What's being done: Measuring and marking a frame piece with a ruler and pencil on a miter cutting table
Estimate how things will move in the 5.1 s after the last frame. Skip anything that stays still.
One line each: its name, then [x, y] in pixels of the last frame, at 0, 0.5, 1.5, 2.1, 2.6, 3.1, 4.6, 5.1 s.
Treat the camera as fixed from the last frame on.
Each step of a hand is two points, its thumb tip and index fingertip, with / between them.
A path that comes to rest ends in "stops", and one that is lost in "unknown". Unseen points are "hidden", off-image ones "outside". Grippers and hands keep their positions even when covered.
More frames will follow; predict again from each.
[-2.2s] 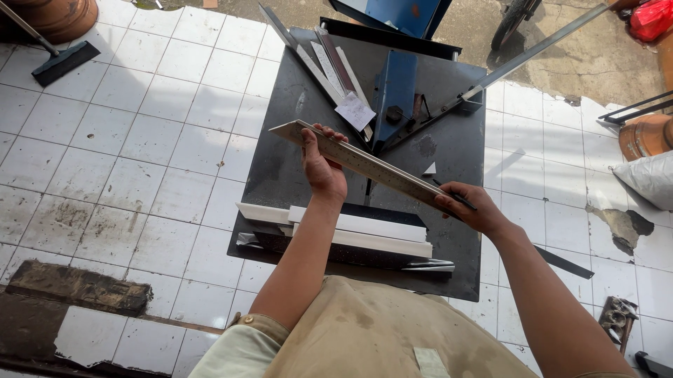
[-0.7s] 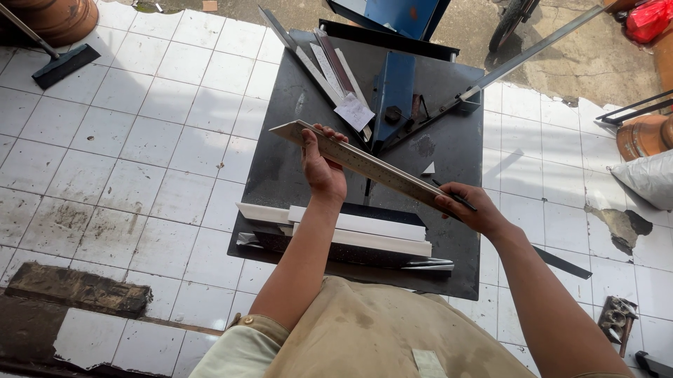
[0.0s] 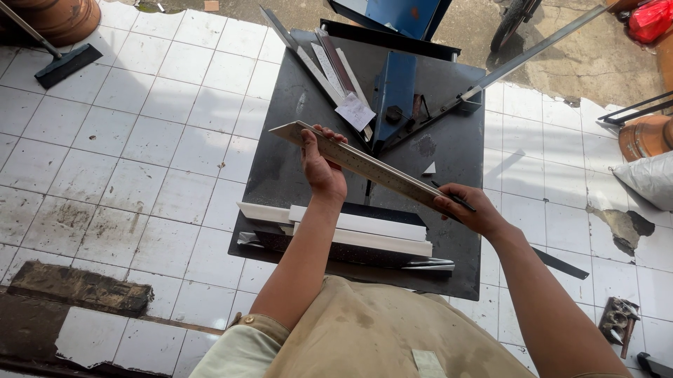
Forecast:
long steel ruler: [429, 197] [430, 199] [430, 200] [418, 208] [429, 215] [437, 219] [437, 205] [440, 200]
white mitered frame piece: [367, 158] [368, 158] [367, 159] [353, 177] [347, 181] [351, 186] [344, 176] [348, 175]
black pen: [454, 197] [454, 198] [454, 198] [437, 206] [454, 208] [458, 212] [443, 159] [446, 155]
left hand: [303, 131]/[317, 129] [303, 131]/[318, 128] [304, 132]/[317, 129] [280, 150]/[293, 150] [258, 157]/[272, 155] [260, 163]/[274, 160] [256, 157]/[268, 153] [256, 157]/[269, 151]
right hand: [434, 198]/[433, 200] [435, 199]/[433, 200] [435, 199]/[433, 200] [422, 206]/[420, 205] [435, 231]/[432, 208] [438, 230]/[435, 212] [422, 170]/[424, 175] [427, 166]/[427, 170]

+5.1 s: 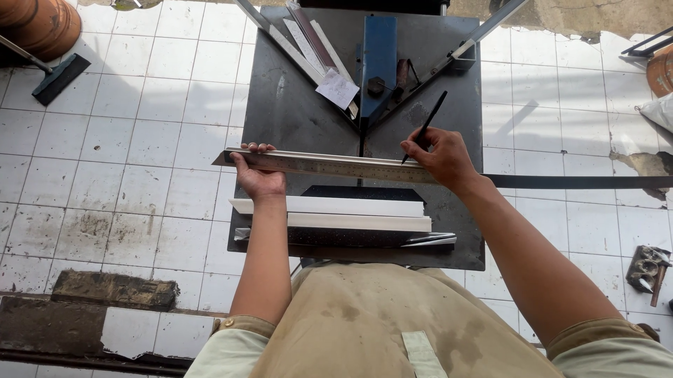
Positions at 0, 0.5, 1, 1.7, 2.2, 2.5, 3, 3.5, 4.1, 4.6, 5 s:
long steel ruler: [426, 175] [429, 175] [428, 176] [428, 177] [427, 176] [427, 177] [425, 176] [424, 175] [428, 184] [391, 200] [384, 204]
white mitered frame piece: [330, 159] [333, 157] [331, 158] [331, 157] [330, 156] [330, 156] [328, 156] [327, 156] [325, 161] [320, 175] [311, 180]
black pen: [425, 126] [429, 128] [429, 130] [430, 132] [432, 131] [432, 133] [430, 133] [430, 131] [431, 133] [444, 195] [429, 215]
left hand: [232, 153]/[244, 145] [235, 151]/[247, 144] [233, 152]/[246, 145] [232, 149]/[245, 142] [232, 149]/[245, 142] [232, 150]/[245, 142] [230, 150]/[243, 143] [228, 150]/[241, 142] [226, 156]/[240, 150] [229, 177]/[239, 170] [222, 185]/[233, 180]
right hand: [405, 141]/[407, 146] [409, 143]/[410, 146] [409, 143]/[410, 148] [409, 145]/[411, 151] [409, 143]/[412, 150] [409, 143]/[412, 149] [407, 144]/[410, 150] [406, 145]/[409, 150] [423, 135]/[418, 139] [419, 184]/[418, 197] [419, 216]/[416, 202]

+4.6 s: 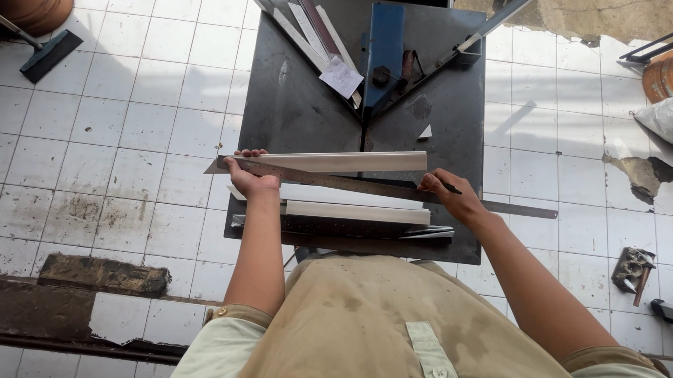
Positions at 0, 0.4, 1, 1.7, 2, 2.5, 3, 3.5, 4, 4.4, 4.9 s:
long steel ruler: [391, 190] [383, 195] [392, 202] [374, 243] [376, 243] [379, 247] stops
white mitered frame piece: [321, 162] [312, 167] [224, 118] [368, 199] [369, 203] [366, 212] [364, 214] [375, 185] [379, 178] [362, 180] [358, 129]
black pen: [446, 186] [429, 206] [435, 212] [387, 252] [387, 254] [388, 255] [389, 257] [438, 219] [444, 205] [447, 185] [447, 185]
left hand: [228, 160]/[238, 153] [221, 168]/[233, 163] [122, 167]/[139, 149] [267, 188]/[291, 179] [266, 193]/[289, 183] [264, 198]/[287, 188] [265, 202]/[288, 191] [262, 198]/[282, 183] [272, 188]/[294, 172] [259, 162]/[282, 155] [279, 64]/[307, 67]
right hand: [422, 173]/[420, 187] [418, 207]/[417, 193] [428, 214]/[423, 204] [378, 249]/[376, 237] [377, 249]/[377, 238] [378, 252]/[382, 245] [376, 252]/[383, 249] [452, 220]/[445, 208] [455, 202]/[443, 191] [498, 163]/[491, 156] [386, 147]/[371, 161]

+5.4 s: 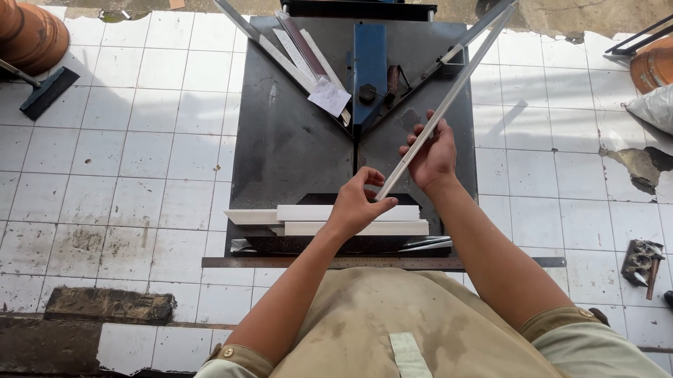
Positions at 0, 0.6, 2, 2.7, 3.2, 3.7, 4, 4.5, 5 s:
white mitered frame piece: [442, 110] [412, 123] [380, 117] [379, 128] [383, 125] [379, 131] [381, 124] [379, 126] [394, 116]
metal sliding fence stop: [451, 61] [451, 61] [451, 61] [444, 61] [448, 64] [473, 31] [476, 38] stops
left hand: [397, 201]/[383, 179] [351, 187]/[348, 180] [409, 135]/[410, 115] [443, 98]/[432, 72] [450, 91]/[434, 69] [448, 96]/[430, 71] [446, 97]/[433, 71] [331, 181]/[314, 164] [337, 170]/[333, 169]
right hand: [441, 120]/[428, 115] [399, 145]/[408, 134] [445, 83]/[450, 78] [435, 51]/[446, 49] [447, 40]/[448, 41] [457, 31]/[474, 18] [464, 38]/[470, 29] [419, 160]/[418, 153] [377, 148]/[387, 135]

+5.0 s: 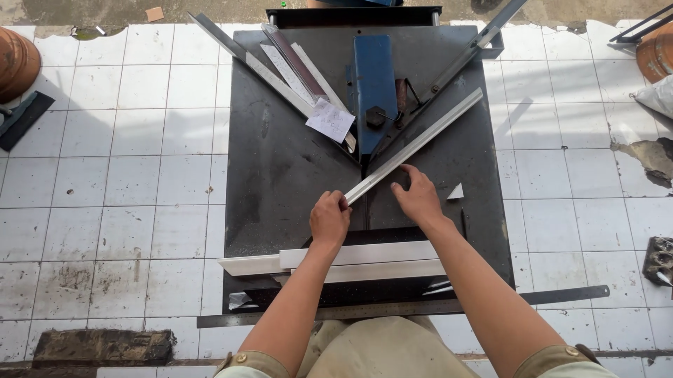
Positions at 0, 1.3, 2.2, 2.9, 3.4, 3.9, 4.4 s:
white mitered frame piece: [412, 147] [423, 156] [424, 155] [423, 151] [419, 147] [417, 141] [418, 135]
left hand: [348, 212]/[344, 212] [303, 207]/[254, 182] [344, 165]/[303, 135] [355, 210]/[347, 190] [364, 214]/[362, 206] [333, 196]/[327, 177] [334, 194]/[313, 163]
right hand: [395, 184]/[403, 167] [425, 169]/[427, 166] [417, 167]/[426, 167] [416, 163]/[424, 163] [413, 159]/[424, 147] [401, 161]/[412, 143] [396, 162]/[417, 137]

